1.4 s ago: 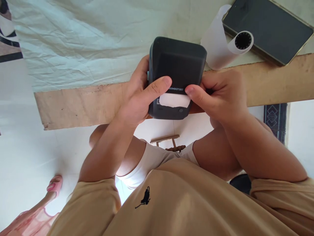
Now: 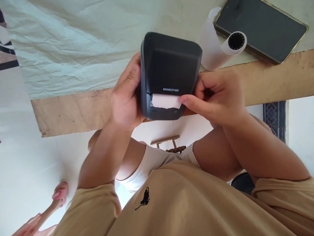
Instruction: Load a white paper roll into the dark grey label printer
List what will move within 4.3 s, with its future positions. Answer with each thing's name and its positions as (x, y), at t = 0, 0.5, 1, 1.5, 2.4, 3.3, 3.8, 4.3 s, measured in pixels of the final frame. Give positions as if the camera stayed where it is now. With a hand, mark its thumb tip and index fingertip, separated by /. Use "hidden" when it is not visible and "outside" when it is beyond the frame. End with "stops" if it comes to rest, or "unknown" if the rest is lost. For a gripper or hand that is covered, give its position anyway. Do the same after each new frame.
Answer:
dark grey label printer: (170, 77) (174, 83) (174, 89) (167, 77) (166, 78) (167, 78) (167, 78) (167, 81)
white paper roll with narrow core: hidden (177, 84) (183, 89) (229, 73) (204, 72) stops
white paper roll with wide black core: (227, 50) (227, 50) (227, 50) (227, 50) (230, 48) (233, 50) (236, 50) (185, 64)
left hand: (146, 60)/(156, 74) (169, 81)/(178, 63) (175, 82)/(178, 72) (162, 65)/(165, 59) (162, 63)/(163, 64) (162, 67)/(163, 63) (159, 63)/(164, 61) (170, 77)/(161, 60)

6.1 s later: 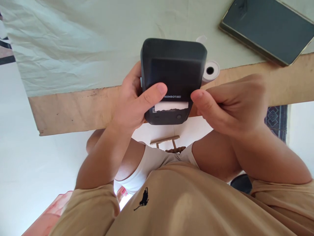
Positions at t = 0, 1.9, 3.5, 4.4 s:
white paper roll with wide black core: hidden (179, 85) (240, 41) (240, 41)
left hand: (172, 89)/(167, 72) (163, 83)/(179, 61) (154, 65)/(167, 61) (158, 70)/(170, 63)

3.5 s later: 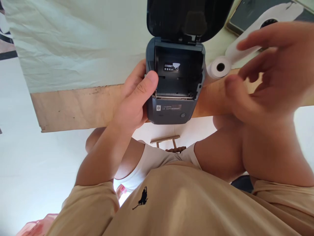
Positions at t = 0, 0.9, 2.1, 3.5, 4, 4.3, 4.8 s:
dark grey label printer: (175, 80) (174, 81) (176, 82) (180, 84) (178, 84) stops
white paper roll with narrow core: (217, 69) (221, 70) (186, 62) hidden hidden hidden hidden
left hand: (159, 63)/(172, 60) (162, 69)/(174, 62) (172, 75)/(176, 66) (174, 102)/(168, 54) (170, 90)/(173, 61) (174, 90)/(171, 62) (171, 83)/(171, 62)

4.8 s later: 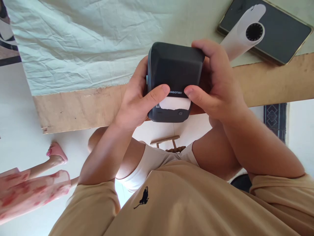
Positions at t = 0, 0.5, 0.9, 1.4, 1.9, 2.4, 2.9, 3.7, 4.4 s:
dark grey label printer: (174, 83) (174, 82) (173, 76) (172, 77) (182, 83) (186, 90) (170, 77) stops
white paper roll with narrow core: hidden hidden hidden hidden (186, 82) (186, 93) (238, 59) (205, 67) (205, 67)
white paper roll with wide black core: (243, 40) (243, 40) (243, 40) (243, 40) (243, 40) (243, 40) (243, 40) (243, 40) (239, 47)
left hand: (167, 81)/(167, 63) (171, 86)/(168, 64) (148, 56)/(167, 56) (151, 59)/(158, 78) (174, 82)/(185, 58) (180, 91)/(183, 56) (147, 64)/(152, 47) (141, 69)/(152, 51) (144, 71)/(151, 51)
right hand: (186, 93)/(187, 49) (185, 93)/(186, 50) (187, 89)/(188, 36) (180, 103)/(189, 40) (209, 69)/(206, 71) (189, 101)/(183, 80) (215, 71)/(217, 62) (237, 59)/(253, 23) (220, 67)/(228, 32)

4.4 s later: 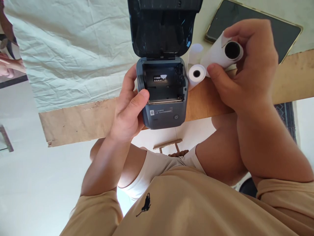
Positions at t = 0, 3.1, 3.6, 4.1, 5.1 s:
black smartphone: (255, 25) hidden (240, 41) (245, 43) (245, 43)
left hand: (134, 87)/(142, 66) (164, 108)/(150, 66) (170, 101)/(153, 71) (168, 100)/(154, 71) (135, 75)/(152, 89)

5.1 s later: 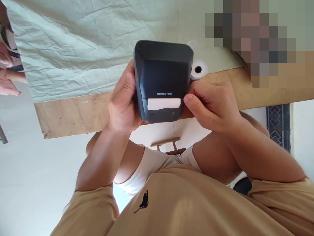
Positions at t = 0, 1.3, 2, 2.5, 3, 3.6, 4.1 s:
dark grey label printer: (163, 81) (164, 84) (165, 87) (160, 87) (163, 85) (163, 84) (159, 85)
white paper roll with narrow core: (198, 70) (198, 70) (198, 70) (198, 70) (198, 70) (198, 70) (199, 88)
white paper roll with wide black core: hidden (167, 86) (167, 87) (185, 83) (202, 69) (218, 56) (218, 56)
left hand: (136, 67)/(152, 81) (152, 75)/(162, 62) (154, 78)/(164, 64) (151, 79)/(153, 76) (154, 74)/(163, 62) (152, 73)/(158, 68) (151, 77)/(158, 63)

